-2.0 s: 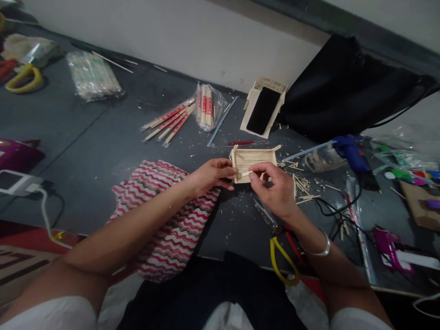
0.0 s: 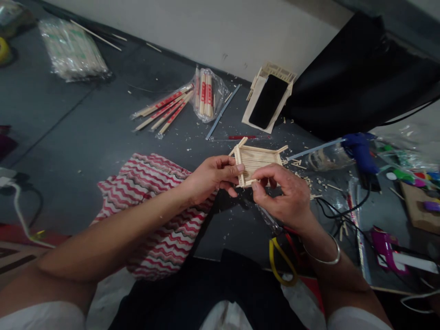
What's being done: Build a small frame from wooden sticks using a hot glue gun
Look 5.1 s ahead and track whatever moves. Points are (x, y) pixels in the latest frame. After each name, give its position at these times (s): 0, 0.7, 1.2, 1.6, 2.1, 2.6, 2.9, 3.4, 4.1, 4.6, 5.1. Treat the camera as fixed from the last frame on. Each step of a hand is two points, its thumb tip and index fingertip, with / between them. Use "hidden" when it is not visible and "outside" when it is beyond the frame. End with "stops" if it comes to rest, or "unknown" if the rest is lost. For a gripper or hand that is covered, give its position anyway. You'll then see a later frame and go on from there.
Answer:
right hand: (255, 181)/(251, 183) (255, 181)/(251, 183) (255, 181)/(252, 184) (253, 181)/(250, 183) (253, 182)/(250, 184) (253, 182)/(250, 185) (252, 184)/(249, 184) (261, 181)/(257, 173) (250, 184)/(249, 181) (249, 182)/(248, 184) (247, 186)/(247, 182)

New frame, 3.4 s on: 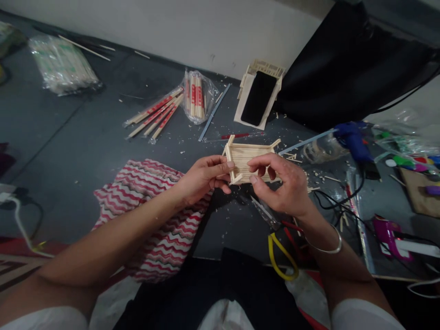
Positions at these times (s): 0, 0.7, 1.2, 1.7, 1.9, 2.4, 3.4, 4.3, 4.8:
wooden stick frame: (250, 161) (251, 161) (251, 161) (254, 160) (256, 157) (253, 146) stops
left hand: (244, 167)/(235, 169) (244, 167)/(234, 169) (244, 168)/(234, 170) (242, 168)/(233, 169) (241, 169)/(232, 167) (237, 162)/(230, 161) stops
right hand: (252, 177)/(248, 170) (242, 181)/(240, 178) (241, 180)/(240, 182) (239, 184)/(238, 180) (238, 187)/(241, 181) (236, 184)/(240, 178) (235, 180)/(236, 181) stops

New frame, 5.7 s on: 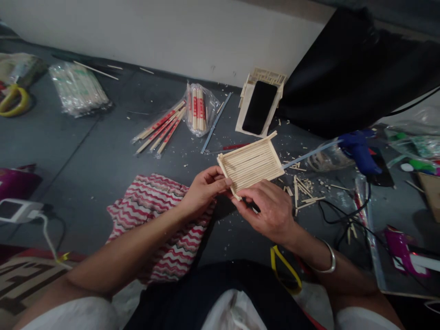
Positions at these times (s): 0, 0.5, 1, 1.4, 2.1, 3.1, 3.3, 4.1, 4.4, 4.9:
wooden stick frame: (252, 164) (252, 164) (252, 164) (252, 164) (252, 165) (252, 164) (251, 164) (252, 163) (247, 157) (237, 145)
short wooden stick piece: (237, 196) (237, 196) (237, 196) (237, 197) (237, 197) (236, 196) (236, 197) (236, 197) (231, 193) (223, 180)
left hand: (237, 181)/(229, 179) (236, 181)/(230, 179) (237, 182)/(231, 179) (237, 182)/(231, 180) (239, 182)/(231, 180) (237, 180)/(230, 179) (236, 180)/(230, 178) (237, 181)/(230, 178) (231, 177)/(226, 172) (222, 168)/(219, 163)
right hand: (236, 196)/(237, 199) (235, 196)/(237, 200) (236, 196)/(237, 200) (235, 196)/(237, 200) (236, 196)/(237, 200) (236, 198)/(236, 197) (235, 197)/(236, 198) (239, 202)/(237, 197) (250, 204)/(245, 198) (251, 189)/(246, 193)

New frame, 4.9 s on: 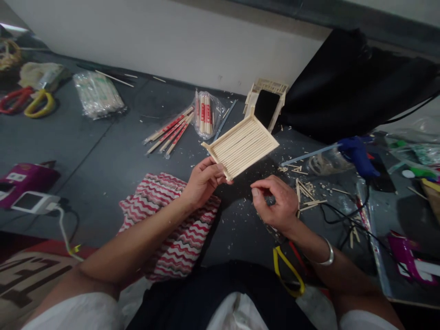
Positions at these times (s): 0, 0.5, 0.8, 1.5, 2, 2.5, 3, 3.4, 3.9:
wooden stick frame: (242, 147) (240, 147) (242, 147) (244, 152) (245, 153) (251, 159) (247, 151) (252, 157) (242, 148)
short wooden stick piece: (229, 179) (226, 173) (226, 174) (223, 176) (223, 176) (228, 188) (224, 178) (232, 186) (230, 176)
left hand: (229, 167)/(225, 163) (226, 162)/(223, 162) (227, 163)/(225, 162) (226, 167)/(226, 165) (226, 168)/(227, 164) (232, 175)/(229, 170) (229, 169)/(227, 164) (235, 175)/(231, 169) (230, 167)/(224, 164)
right hand: (255, 187)/(251, 191) (248, 180)/(247, 187) (246, 180)/(242, 183) (245, 177)/(241, 180) (244, 177)/(241, 180) (245, 177)/(242, 178) (237, 189)/(236, 183) (235, 190)/(236, 190) (229, 213)/(239, 221)

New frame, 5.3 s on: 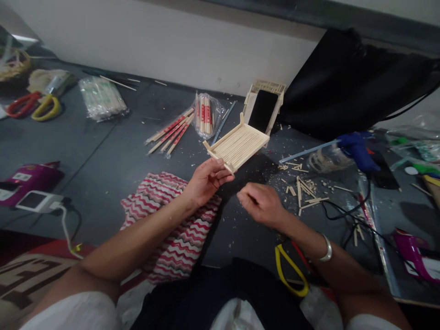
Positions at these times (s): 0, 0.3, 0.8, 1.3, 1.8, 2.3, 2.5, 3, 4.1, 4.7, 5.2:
wooden stick frame: (238, 147) (242, 147) (247, 156) (250, 167) (248, 162) (251, 158) (250, 158) (262, 140) (234, 159) (227, 157) (233, 159)
short wooden stick piece: (230, 169) (230, 173) (218, 178) (218, 183) (216, 179) (223, 175) (219, 168) (244, 150) hidden hidden hidden
left hand: (229, 161)/(215, 167) (228, 165)/(225, 163) (222, 167)/(225, 163) (225, 169)/(227, 166) (223, 156)/(224, 151) (221, 156)/(225, 149) (220, 154)/(222, 145) (224, 161)/(223, 158) (238, 171)/(238, 166) (233, 165)/(231, 162) (236, 168)/(236, 166)
right hand: (237, 194)/(242, 206) (257, 168)/(253, 173) (306, 147)/(297, 154) (279, 157)/(277, 155) (270, 163)/(277, 149) (273, 160)/(278, 147) (271, 160)/(278, 148) (276, 156)/(283, 143) (249, 171)/(249, 161) (254, 169)/(254, 164) (292, 184)/(289, 186)

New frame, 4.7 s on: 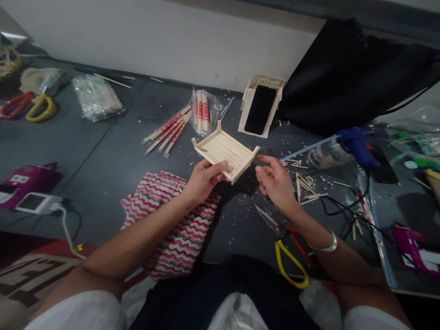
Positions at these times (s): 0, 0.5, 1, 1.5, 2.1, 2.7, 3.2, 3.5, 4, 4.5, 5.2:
wooden stick frame: (225, 155) (231, 157) (235, 157) stops
blue hot glue gun: (356, 145) (356, 145) (356, 145) (356, 145) (356, 145) (349, 153) (342, 161) (292, 187) (282, 195) stops
left hand: (231, 162)/(230, 160) (235, 166)/(235, 164) (238, 174)/(239, 166) (237, 173)/(237, 165) (237, 171)/(236, 163) (238, 172)/(235, 163) (240, 175)/(238, 164) stops
right hand: (253, 166)/(253, 161) (291, 181)/(288, 183) (287, 183)/(287, 186) (291, 189)/(287, 187) (332, 170)/(334, 162) unknown

